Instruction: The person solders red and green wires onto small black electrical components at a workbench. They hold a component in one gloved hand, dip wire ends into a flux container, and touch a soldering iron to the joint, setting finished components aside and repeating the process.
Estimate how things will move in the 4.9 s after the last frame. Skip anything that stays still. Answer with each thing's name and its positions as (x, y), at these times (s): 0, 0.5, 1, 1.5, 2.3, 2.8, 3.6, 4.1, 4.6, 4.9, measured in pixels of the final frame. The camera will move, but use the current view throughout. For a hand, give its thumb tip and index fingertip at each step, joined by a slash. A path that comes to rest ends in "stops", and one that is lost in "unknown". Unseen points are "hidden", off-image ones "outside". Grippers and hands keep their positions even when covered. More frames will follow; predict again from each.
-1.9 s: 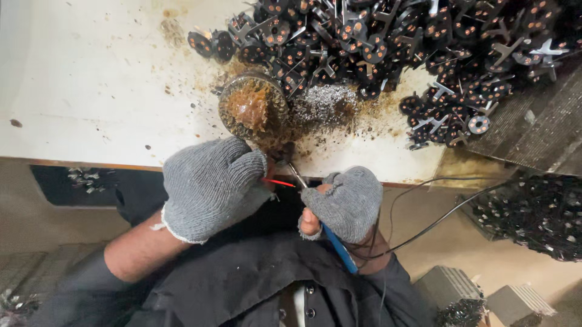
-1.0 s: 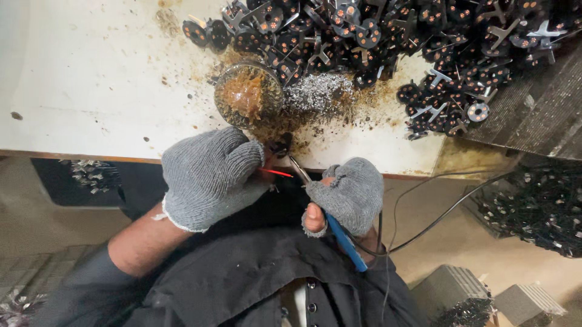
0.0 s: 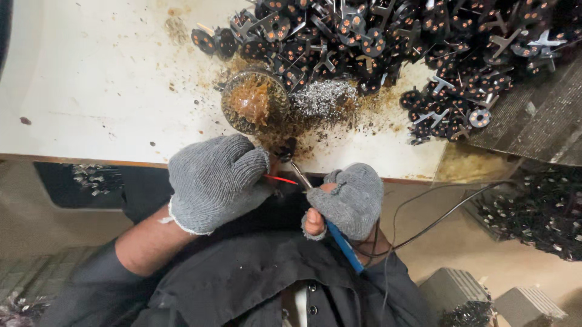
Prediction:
blue-handled soldering iron: (323, 214) (348, 189) (336, 171) (332, 178) (343, 191) (341, 206) (341, 180) (341, 181) (329, 197) (334, 196)
black cable with red and green wires: (268, 175) (270, 175) (270, 177) (270, 175) (272, 180) (259, 189) (169, 108) (176, 106) (233, 203) (263, 203)
small round black plug component: (286, 150) (286, 151) (283, 153) (283, 150) (287, 165) (274, 152) (194, 65) (195, 60) (269, 171) (288, 182)
left hand: (272, 173)/(258, 170) (270, 174)/(258, 171) (264, 183)/(258, 170) (265, 181)/(257, 166) (255, 200)/(258, 187) (272, 215)/(258, 206) (211, 127)/(188, 122) (213, 121)/(190, 120) (248, 235)/(233, 219) (265, 239)/(254, 219)
right hand: (308, 211)/(311, 199) (321, 185)/(329, 166) (298, 169)/(317, 151) (278, 193)/(289, 173) (288, 187)/(294, 183) (286, 204)/(290, 195) (296, 161)/(341, 165) (297, 163)/(332, 163) (284, 177)/(292, 163) (286, 189)/(297, 173)

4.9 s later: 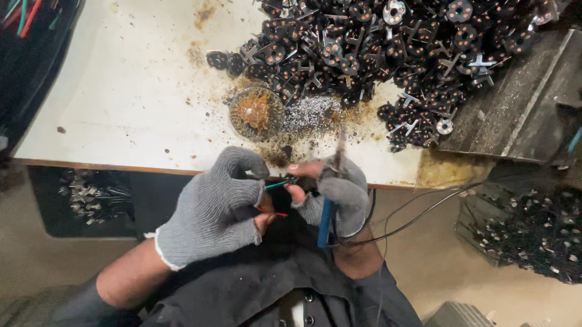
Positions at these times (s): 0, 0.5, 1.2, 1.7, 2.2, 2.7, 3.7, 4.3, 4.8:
blue-handled soldering iron: (331, 193) (317, 183) (316, 188) (324, 204) (318, 219) (320, 219) (324, 216) (322, 212) (337, 186)
black cable with red and green wires: (268, 198) (266, 166) (267, 162) (270, 163) stops
small round black plug component: (290, 180) (279, 166) (281, 164) stops
left hand: (270, 230)/(260, 212) (266, 187)/(252, 179) (270, 178)/(258, 172) (271, 173)/(256, 176) (274, 172)/(255, 178) (274, 176)/(257, 180) (275, 178)/(259, 174) (272, 171)/(256, 177) (274, 171)/(259, 175)
right hand: (288, 187)/(298, 173) (281, 172)/(292, 166) (285, 176)/(296, 177) (294, 216)/(309, 180) (301, 217)/(299, 204) (305, 214)/(302, 202) (307, 216)/(304, 202) (303, 206)/(307, 194) (304, 193)/(319, 171)

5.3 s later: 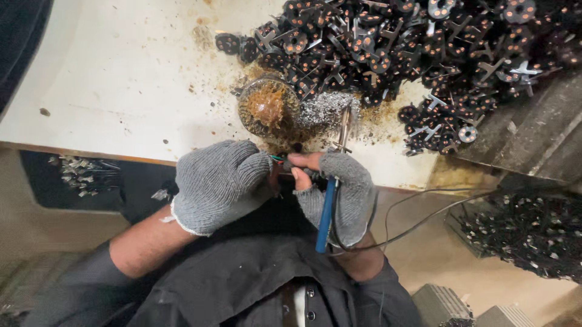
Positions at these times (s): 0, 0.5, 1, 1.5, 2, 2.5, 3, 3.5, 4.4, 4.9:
blue-handled soldering iron: (333, 180) (333, 179) (362, 181) (332, 179) (409, 146) (348, 195) (339, 185) (346, 191) (345, 196) (338, 198)
black cable with red and green wires: (275, 159) (275, 155) (237, 167) hidden hidden hidden hidden hidden hidden hidden
small round black plug component: hidden hidden hidden hidden (378, 108) (302, 173) (287, 182) (290, 180) stops
left hand: (273, 177)/(258, 175) (274, 167)/(261, 167) (175, 192)/(176, 175) (319, 173)/(307, 129) (285, 192)/(265, 179) (278, 189)/(298, 170) (267, 195)/(275, 186) (267, 201)/(276, 179) (281, 193)/(279, 172) (283, 191)/(281, 172)
right hand: (292, 171)/(313, 158) (293, 166)/(311, 160) (317, 163)/(363, 160) (295, 172)/(296, 159) (374, 106)/(412, 109) (298, 174)/(310, 173) (290, 184)/(297, 176) (296, 190)/(306, 169) (302, 180)/(304, 161) (302, 178)/(296, 165)

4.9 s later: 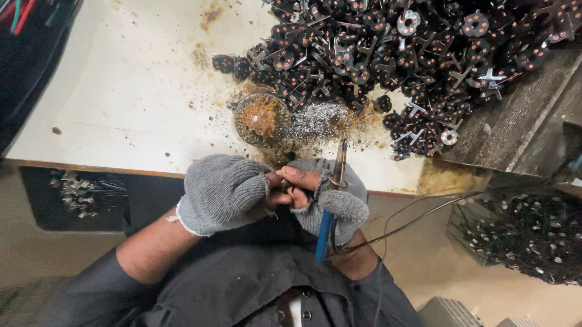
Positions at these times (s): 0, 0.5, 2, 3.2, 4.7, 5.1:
blue-handled soldering iron: (331, 202) (327, 198) (333, 177) (326, 196) (332, 204) (342, 207)
small round black plug component: (285, 186) (277, 194) (285, 162) stops
black cable with red and green wires: hidden hidden (54, 55) (271, 187) (260, 199) (267, 201)
left hand: (279, 199)/(276, 181) (258, 210)/(272, 199) (48, 113)/(13, 99) (260, 220)/(258, 195) (261, 214)/(261, 198) (265, 211)/(256, 202)
right hand: (296, 185)/(290, 172) (310, 191)/(293, 189) (290, 170)/(306, 167) (279, 193)/(281, 187) (283, 201)/(308, 192) (289, 196)/(297, 192)

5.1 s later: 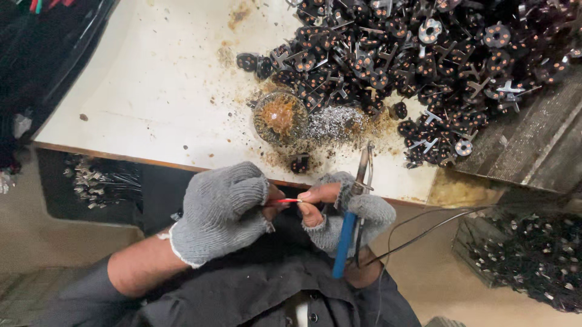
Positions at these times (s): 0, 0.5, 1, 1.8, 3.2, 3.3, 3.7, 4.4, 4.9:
blue-handled soldering iron: (352, 212) (348, 184) (345, 181) (325, 192) (325, 229) (324, 229) (325, 227) (325, 230) (331, 225)
small round black plug component: (300, 163) (300, 163) (299, 164) (294, 168) stops
black cable with red and green wires: (277, 202) (235, 133) (231, 134) (233, 183) (283, 181) stops
left hand: (275, 211)/(268, 201) (252, 140)/(236, 133) (257, 135)/(240, 135) (247, 187)/(224, 185) (276, 194)/(266, 183) (275, 191)/(266, 182) (276, 191)/(268, 182) (277, 193)/(268, 181) (278, 186)/(268, 178)
right hand: (299, 199)/(308, 194) (309, 169)/(334, 166) (308, 164)/(326, 165) (285, 177)/(302, 167) (307, 216)/(309, 204) (306, 215)/(309, 202) (306, 212)/(309, 201) (306, 218)/(306, 208) (311, 217)/(316, 206)

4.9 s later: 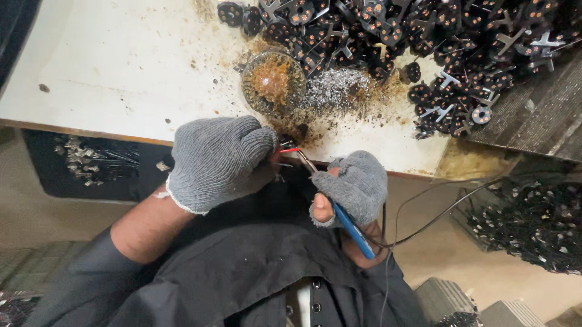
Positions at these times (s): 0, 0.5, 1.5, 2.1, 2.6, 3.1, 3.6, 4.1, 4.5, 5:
blue-handled soldering iron: (332, 202) (331, 201) (335, 195) (350, 155) (335, 161) (347, 157) (346, 168) (340, 178) (350, 171) (352, 158)
small round black plug component: (287, 143) (287, 143) (287, 143) (287, 143) (287, 144) (286, 146) (292, 138) (288, 138) (294, 125) (226, 33)
black cable with red and green wires: (281, 153) (281, 154) (277, 153) (276, 154) (277, 155) (282, 156) (278, 160) (276, 162) (278, 155) (210, 65)
left hand: (275, 161)/(263, 153) (273, 165)/(263, 154) (270, 161)/(258, 153) (268, 159)/(258, 152) (271, 167)/(259, 153) (276, 172)/(268, 151) (275, 174)/(266, 165) (271, 184)/(262, 171) (280, 175)/(272, 163) (228, 81)/(211, 79)
right hand: (310, 194)/(316, 182) (311, 196)/(317, 182) (314, 189)/(322, 177) (313, 153)/(341, 132) (292, 153)/(295, 141) (295, 157)/(341, 139) (288, 184)/(329, 154) (292, 170)/(300, 173) (301, 162)/(324, 151) (302, 166)/(336, 140)

